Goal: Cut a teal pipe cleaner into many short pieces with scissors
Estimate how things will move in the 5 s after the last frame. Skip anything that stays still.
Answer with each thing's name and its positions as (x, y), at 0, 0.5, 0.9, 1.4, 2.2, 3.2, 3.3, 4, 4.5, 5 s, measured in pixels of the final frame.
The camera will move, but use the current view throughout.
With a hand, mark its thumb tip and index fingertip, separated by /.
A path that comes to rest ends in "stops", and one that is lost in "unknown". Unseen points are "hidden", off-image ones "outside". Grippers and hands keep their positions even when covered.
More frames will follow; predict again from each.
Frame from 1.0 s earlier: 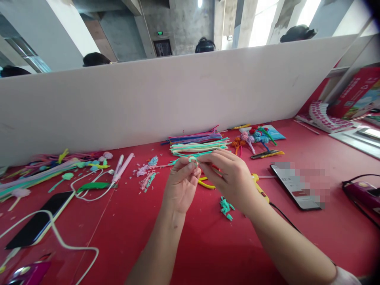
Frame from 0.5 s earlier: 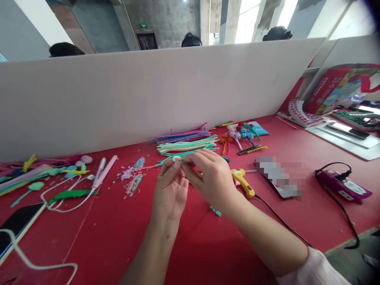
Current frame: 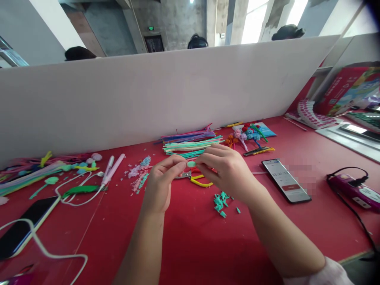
mint green pipe cleaner with coiled end: (191, 164) (193, 173) (194, 172) (192, 174) (189, 167) (190, 165) (190, 165) (188, 162) (189, 163) (192, 162)
left hand: (185, 164)/(188, 165) (195, 177)/(194, 179) (194, 172)/(193, 177) (195, 178)/(195, 180) (190, 170)/(187, 175) (187, 163)/(187, 162) (188, 163)/(189, 163) (186, 163)/(187, 167) (189, 165)/(189, 167) (193, 167)/(194, 168)
right hand: (202, 165)/(200, 170) (200, 174)/(199, 180) (201, 172)/(197, 176) (200, 175)/(199, 179) (199, 167)/(191, 168) (197, 164)/(187, 163) (198, 163)/(189, 162) (194, 166)/(186, 162) (199, 165)/(191, 163) (200, 163)/(197, 166)

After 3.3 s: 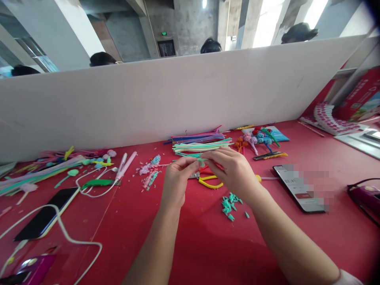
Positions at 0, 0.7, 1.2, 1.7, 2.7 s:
right hand: (210, 163)/(202, 162) (207, 166)/(199, 161) (212, 164)/(204, 162) (212, 163)/(209, 165) (210, 169)/(207, 168)

